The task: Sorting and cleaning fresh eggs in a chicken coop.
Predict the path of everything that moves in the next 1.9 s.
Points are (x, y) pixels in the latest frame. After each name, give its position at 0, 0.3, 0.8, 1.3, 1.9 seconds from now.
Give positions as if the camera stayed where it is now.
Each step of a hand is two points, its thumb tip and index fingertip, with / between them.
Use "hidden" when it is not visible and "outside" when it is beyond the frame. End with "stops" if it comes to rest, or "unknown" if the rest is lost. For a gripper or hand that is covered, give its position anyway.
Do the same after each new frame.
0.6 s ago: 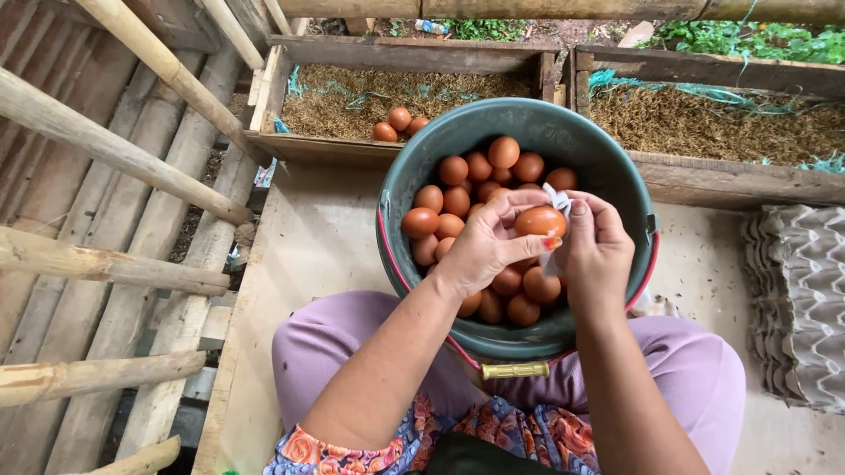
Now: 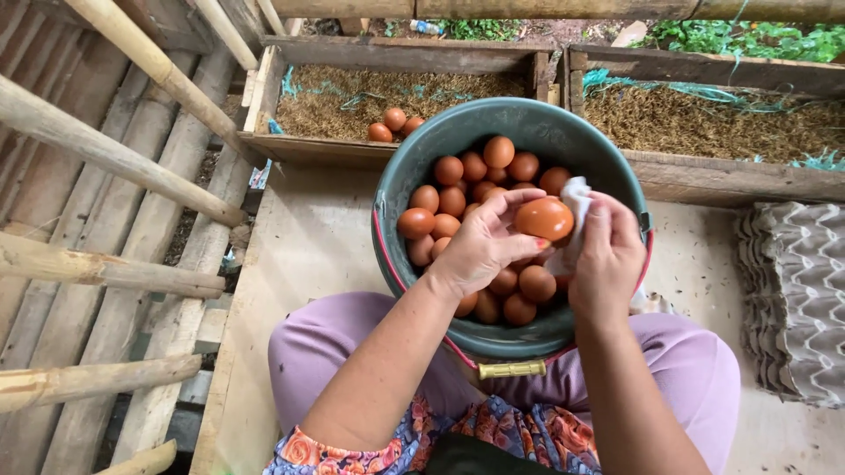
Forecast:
brown egg: (544, 219) (537, 221) (548, 230) (546, 230) (459, 187)
white wiping cloth: (574, 208) (558, 208) (561, 210) (560, 254) (502, 216)
left hand: (549, 244)/(540, 187) (548, 236)/(537, 188) (559, 258)/(549, 203) (559, 260)/(548, 208) (471, 203)/(450, 168)
right hand: (598, 207)/(589, 197) (576, 208)/(562, 202) (584, 210)/(570, 203) (587, 207)/(569, 203) (514, 235)/(513, 224)

